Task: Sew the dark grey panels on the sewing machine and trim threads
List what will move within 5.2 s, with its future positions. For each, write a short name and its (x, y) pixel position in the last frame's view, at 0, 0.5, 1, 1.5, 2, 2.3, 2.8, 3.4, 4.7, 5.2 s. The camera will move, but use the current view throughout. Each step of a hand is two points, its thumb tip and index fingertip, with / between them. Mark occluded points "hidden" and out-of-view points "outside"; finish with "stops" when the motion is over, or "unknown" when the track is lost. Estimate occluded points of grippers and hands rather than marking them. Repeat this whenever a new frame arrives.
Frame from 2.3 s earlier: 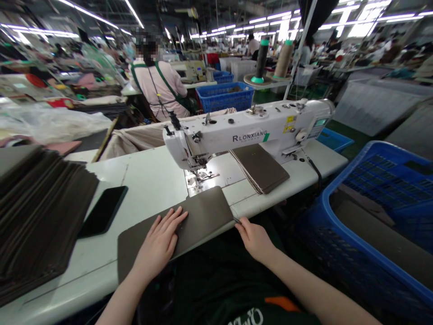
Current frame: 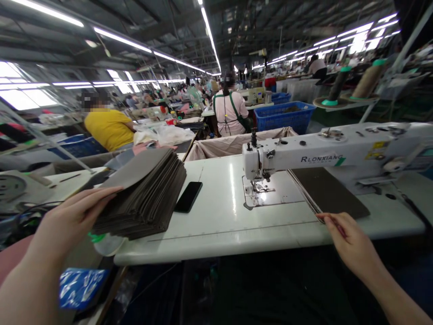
dark grey panel with beige back: (132, 176) (159, 156) stops
dark grey panel with beige back: (328, 192) (328, 192) (327, 191) (297, 217) (233, 225) (245, 232) (248, 223) (247, 222) (244, 208) (242, 196)
small purple thread snips: (335, 225) (345, 225) (343, 221) (296, 275) (260, 207) (262, 203) stops
right hand: (326, 221)/(319, 216) (334, 223)/(334, 206) (347, 223)/(332, 209) (305, 271)/(292, 259) (264, 212)/(253, 201) (266, 205)/(256, 195) stops

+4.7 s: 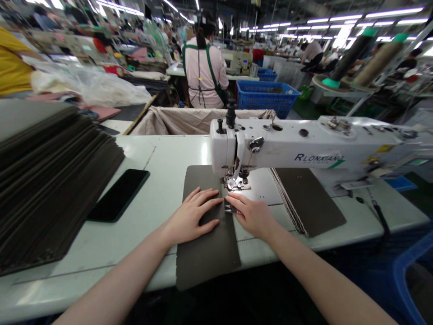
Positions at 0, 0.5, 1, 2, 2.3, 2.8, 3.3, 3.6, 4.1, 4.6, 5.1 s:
dark grey panel with beige back: (206, 219) (206, 200) (204, 182) hidden hidden (202, 165) (202, 164) (202, 165) (167, 210) (194, 245) (196, 246)
small purple thread snips: (231, 209) (232, 209) (232, 210) (231, 209) (231, 209) (232, 209) (231, 209) (233, 209) (250, 240) (290, 286) (272, 267)
right hand: (237, 212)/(226, 198) (237, 212)/(226, 197) (237, 212)/(226, 197) (237, 212)/(227, 199) (237, 212)/(227, 199) (237, 212)/(227, 199) (238, 212)/(227, 199) (238, 212)/(228, 199) (259, 248)/(248, 229) (287, 290)/(286, 291) (273, 278)/(274, 277)

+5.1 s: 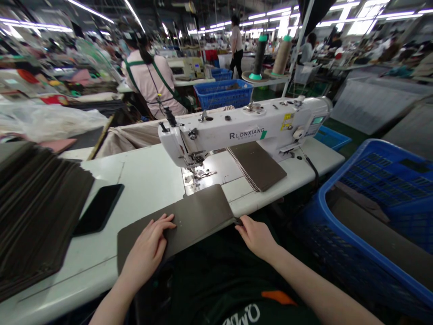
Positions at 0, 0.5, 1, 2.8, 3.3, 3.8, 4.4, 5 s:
dark grey panel with beige back: (177, 227) (176, 226) (177, 226) outside outside stops
dark grey panel with beige back: (258, 164) (258, 164) (258, 164) (258, 164) (258, 164) (257, 162) (217, 212) (169, 238)
small purple thread snips: (238, 221) (236, 219) (250, 211) (233, 256) (233, 223) (264, 187) (199, 266) (221, 190)
left hand: (165, 237)/(174, 229) (165, 238)/(174, 229) (180, 251)/(179, 224) outside unknown
right hand: (238, 227)/(241, 227) (236, 225)/(239, 226) (247, 212)/(247, 215) (237, 253)/(240, 259) (227, 228)/(234, 231) (257, 189)/(257, 176) (203, 271)/(202, 263) (213, 191)/(215, 203)

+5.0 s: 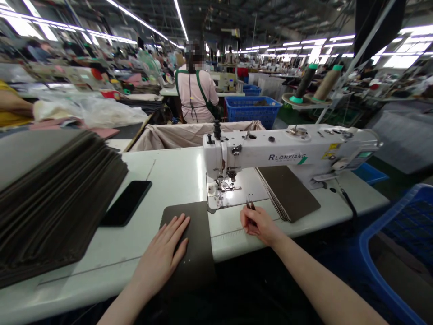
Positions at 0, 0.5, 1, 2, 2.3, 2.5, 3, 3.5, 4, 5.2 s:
dark grey panel with beige back: (187, 251) (197, 245) (201, 236) (205, 231) (205, 229) (205, 229) (205, 230) (204, 227) (202, 217) (199, 182)
small purple thread snips: (252, 212) (218, 205) (226, 206) stops
left hand: (186, 242)/(189, 220) (202, 226)/(203, 209) (207, 220)/(212, 204) unknown
right hand: (242, 211)/(242, 225) (224, 206)/(213, 194) (230, 207)/(221, 193) (230, 208)/(220, 196) stops

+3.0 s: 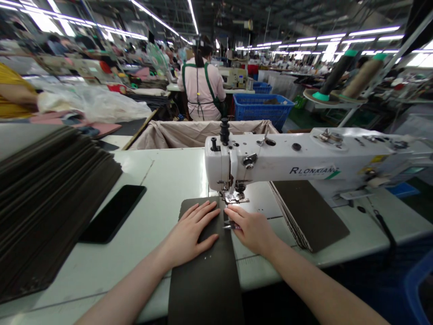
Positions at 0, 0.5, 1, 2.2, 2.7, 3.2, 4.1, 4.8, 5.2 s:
dark grey panel with beige back: (204, 259) (204, 255) (202, 240) (201, 194) (198, 181) (198, 180) (198, 178) (170, 244) (173, 276)
small purple thread snips: (232, 226) (232, 226) (232, 226) (232, 225) (231, 226) (231, 226) (231, 224) (233, 224) (285, 281)
right hand: (235, 226)/(225, 210) (236, 226)/(225, 211) (236, 227)/(224, 211) (236, 227)/(225, 211) (236, 227)/(225, 211) (237, 227)/(225, 212) (237, 227)/(225, 213) (238, 228)/(227, 215) (275, 283)/(275, 285)

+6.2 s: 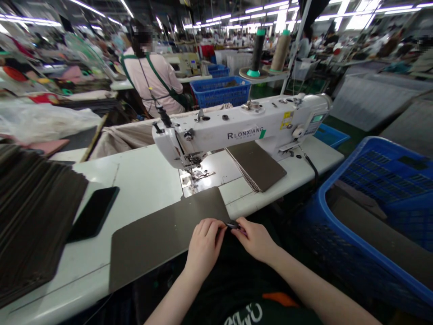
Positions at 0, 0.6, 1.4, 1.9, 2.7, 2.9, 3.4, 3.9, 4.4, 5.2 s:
dark grey panel with beige back: (170, 234) (171, 234) (168, 233) (164, 288) (199, 322) (214, 312) (241, 274) (197, 315) (222, 314) (242, 302)
small purple thread snips: (234, 226) (234, 224) (231, 218) (257, 201) (279, 214) (284, 220) (296, 223) (263, 320) (266, 285) (271, 280)
left hand: (224, 230)/(225, 229) (225, 228)/(226, 230) (114, 284)/(129, 261) (74, 271)/(86, 265) outside outside outside outside outside (245, 299)/(250, 284)
right hand: (235, 232)/(239, 233) (234, 229)/(240, 233) (227, 221)/(220, 216) (244, 209)/(243, 211) (268, 223)/(264, 216) (274, 226)/(271, 217) (287, 226)/(286, 219) outside/(247, 312) (255, 293)/(252, 288) (255, 289)/(256, 291)

